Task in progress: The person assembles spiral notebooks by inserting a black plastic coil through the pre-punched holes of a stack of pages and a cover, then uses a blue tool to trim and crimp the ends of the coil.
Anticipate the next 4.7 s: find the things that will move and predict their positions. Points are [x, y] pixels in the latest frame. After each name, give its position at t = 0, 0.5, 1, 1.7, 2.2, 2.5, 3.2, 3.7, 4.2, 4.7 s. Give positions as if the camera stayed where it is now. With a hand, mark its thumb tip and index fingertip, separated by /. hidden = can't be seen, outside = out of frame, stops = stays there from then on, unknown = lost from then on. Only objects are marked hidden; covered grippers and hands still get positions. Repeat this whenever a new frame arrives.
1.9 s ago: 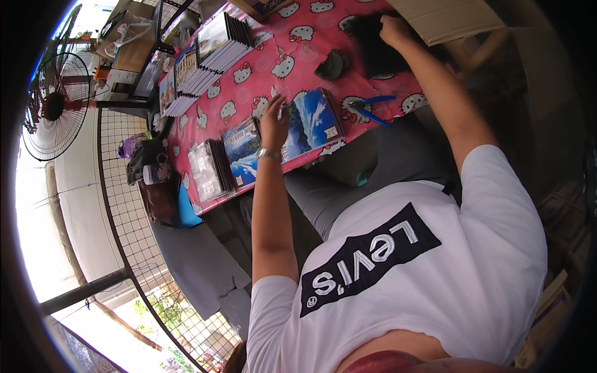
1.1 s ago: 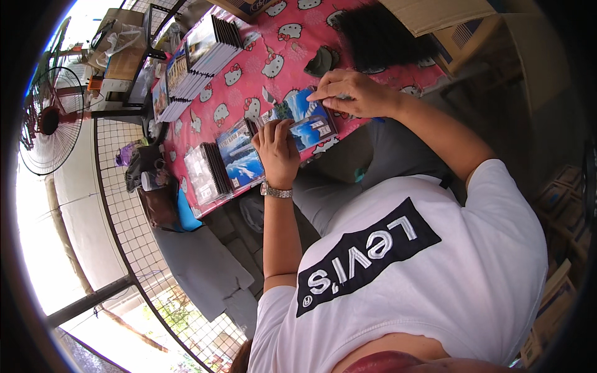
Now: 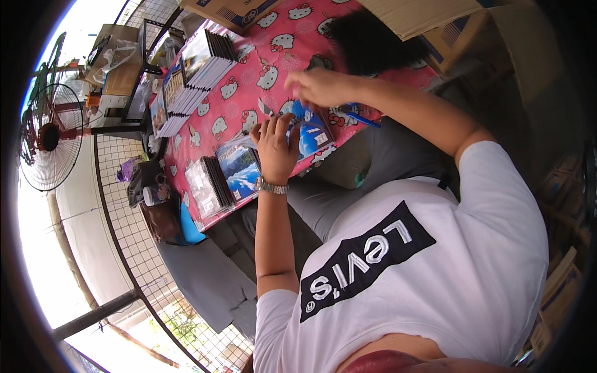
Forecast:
dark green rubber pad: [319, 64] [304, 114] [309, 120] [300, 126] [280, 138] [283, 127] [262, 150] [274, 121] [317, 70] [317, 70]
blue-handled pliers: [356, 115] [356, 115] [356, 115] [356, 115] [356, 115] [356, 115] [356, 115] [356, 115] [348, 117] [267, 168]
waterfall-cover notebook: [285, 129] [283, 141] [284, 140] [287, 146] [283, 155] [284, 157] [290, 153] [290, 153] [268, 130] [274, 118]
black spiral coil: [326, 112] [317, 128] [319, 132] [322, 138] [292, 153] [291, 153] [289, 151] [288, 148] [249, 119] [259, 119]
left hand: [296, 128]/[292, 117] [297, 137]/[283, 138] [312, 136]/[295, 131] [299, 145]/[274, 142] [295, 153]/[270, 147] [293, 155]/[267, 150] [274, 155]/[257, 149] [273, 154]/[256, 150] [254, 154]/[248, 151] [260, 157]/[253, 150]
right hand: [298, 103]/[293, 92] [318, 105]/[292, 110] [326, 124]/[304, 122] [313, 128]/[291, 129] [303, 146]/[278, 146] [302, 135]/[283, 128] [278, 145]/[259, 140] [288, 125]/[276, 117] [360, 119]/[352, 99] [284, 168]/[268, 148]

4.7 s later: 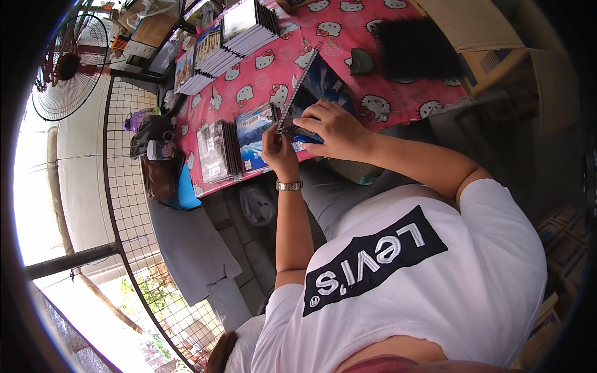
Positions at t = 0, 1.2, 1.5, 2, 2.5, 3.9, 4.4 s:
dark green rubber pad: [361, 62] [361, 62] [361, 62] [361, 62] [361, 62] [361, 62] [348, 98]
blue-handled pliers: [303, 133] [387, 110] stops
waterfall-cover notebook: [314, 91] [255, 143] [254, 138] stops
waterfall-cover notebook: [336, 120] [336, 120] [336, 120] [344, 88] [348, 93] [335, 96] [350, 92]
black spiral coil: [298, 90] [272, 136] [276, 134] [286, 128] stops
black spiral coil: hidden hidden hidden hidden [354, 102] [369, 101] [364, 112]
left hand: [283, 131]/[277, 122] [243, 168]/[235, 165] [278, 125]/[275, 115] [310, 96]/[311, 87] [329, 109]/[325, 101] [343, 106]/[342, 93] [334, 117]/[324, 107]
right hand: [308, 145]/[298, 121] [410, 38]/[416, 27] [405, 32]/[409, 23] [399, 14]/[403, 3] [349, 100]/[341, 94] [346, 81]/[342, 74] [353, 102]/[341, 99]

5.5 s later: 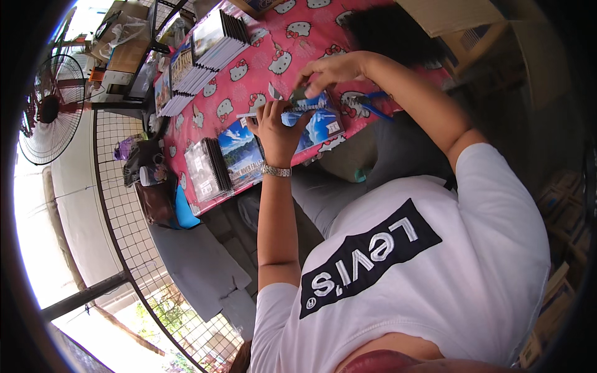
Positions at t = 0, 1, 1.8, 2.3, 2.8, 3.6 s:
dark green rubber pad: [299, 93] [290, 107] [277, 103] [287, 114] [287, 113] [331, 63]
waterfall-cover notebook: [285, 113] [295, 122] [292, 116] [305, 123] [307, 130] [291, 101]
black spiral coil: [326, 105] [326, 117] [314, 106] [319, 118] [311, 128] [278, 88]
left hand: [311, 115]/[289, 105] [301, 126]/[283, 117] [285, 124]/[263, 120] [281, 131]/[273, 124] [286, 133]/[273, 124] [265, 128]/[263, 124]
right hand: [312, 102]/[299, 92] [305, 111]/[290, 107] [291, 98]/[286, 100] [300, 114]/[283, 108] [300, 125]/[280, 119] [368, 109]/[364, 91]

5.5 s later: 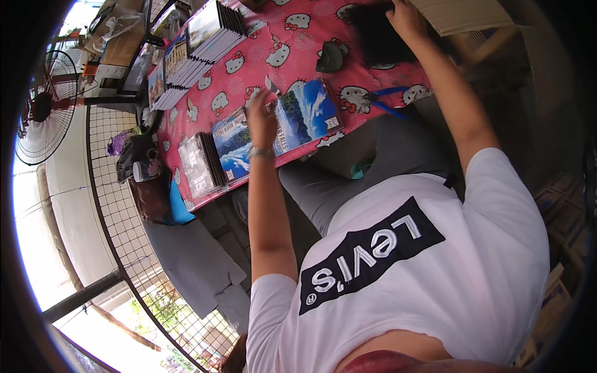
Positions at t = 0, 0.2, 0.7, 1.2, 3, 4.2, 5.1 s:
dark green rubber pad: [329, 58] [329, 58] [329, 58] [329, 58] [321, 64] [319, 109] [296, 118]
waterfall-cover notebook: [302, 115] [302, 118] [299, 99] [299, 92] [285, 110] [290, 124] [295, 128]
black spiral coil: hidden hidden [365, 58] [352, 66] [344, 95] [332, 119] [318, 121]
left hand: [269, 104]/[264, 94] [298, 95]/[296, 87] [314, 94]/[319, 80] [331, 80]/[326, 74] [318, 104]/[305, 96] [318, 128]/[297, 114] [299, 129]/[279, 122]
right hand: [390, 10]/[390, 0] [365, 30]/[357, 26] [357, 67]/[347, 64] [355, 66]/[344, 62] [327, 77]/[318, 60] [330, 112]/[309, 106] [313, 117]/[288, 114]

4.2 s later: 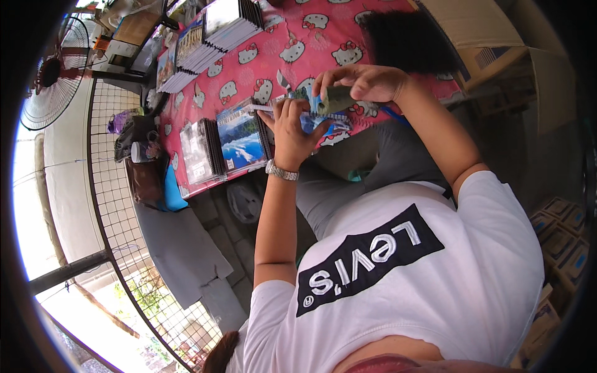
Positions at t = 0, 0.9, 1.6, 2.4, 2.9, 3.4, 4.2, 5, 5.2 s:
dark green rubber pad: [336, 100] [312, 105] [293, 101] [346, 60] stops
blue-handled pliers: [388, 112] [388, 112] [388, 112] [388, 112] [290, 123] [288, 126] [397, 101] stops
waterfall-cover notebook: [300, 116] [304, 120] [308, 121] [297, 94] [304, 85] [303, 85] [239, 137] stops
waterfall-cover notebook: [322, 130] [322, 130] [322, 130] [322, 130] [322, 130] [322, 130] [322, 130] [314, 112] [308, 107]
black spiral coil: [343, 116] [328, 115] [312, 118] [282, 83] [290, 80] [288, 79] [260, 129] [266, 129] [266, 129]
left hand: [327, 123]/[309, 106] [308, 122]/[290, 112] [289, 122]/[275, 113] [270, 118]/[267, 112] [273, 118]/[268, 108] [273, 122]/[266, 107] [223, 162]/[218, 161] [311, 92]/[311, 83] [304, 94]/[302, 83]
right hand: [343, 107]/[323, 100] [326, 110]/[301, 104] [301, 110]/[284, 104] [379, 105]/[377, 84] [297, 135]/[288, 115] [291, 134]/[287, 120] [388, 51]/[392, 44] [390, 25]/[387, 20] [367, 69]/[357, 61]

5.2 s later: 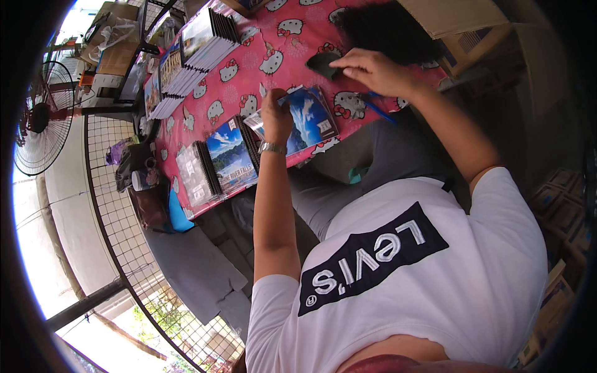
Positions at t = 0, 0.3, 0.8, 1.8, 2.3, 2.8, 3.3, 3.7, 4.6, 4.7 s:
dark green rubber pad: [323, 63] [323, 63] [323, 63] [314, 120] [315, 111] [308, 116] [301, 110] [292, 114] [275, 114] [278, 110]
waterfall-cover notebook: [292, 119] [281, 148] [281, 153] [288, 141] [295, 137] [289, 140] [291, 138] [287, 145] [294, 137] [299, 134]
black spiral coil: hidden [329, 103] [321, 112] [339, 129] [335, 127] [331, 127] [322, 127] [310, 131] [307, 123] [307, 125]
left hand: [288, 105]/[285, 95] [296, 127]/[300, 115] [315, 123]/[308, 112] [315, 133]/[301, 126] [316, 136]/[297, 124] [303, 137]/[282, 125] [304, 133]/[280, 124] [300, 135]/[275, 126] [281, 132]/[267, 123] [281, 131]/[266, 122]
right hand: [345, 72]/[333, 65] [328, 108]/[314, 103] [329, 116]/[315, 105] [327, 119]/[311, 114] [327, 120]/[310, 121] [316, 125]/[301, 122] [309, 122]/[292, 122] [297, 124]/[283, 124] [281, 114]/[269, 118] [280, 115]/[271, 116]

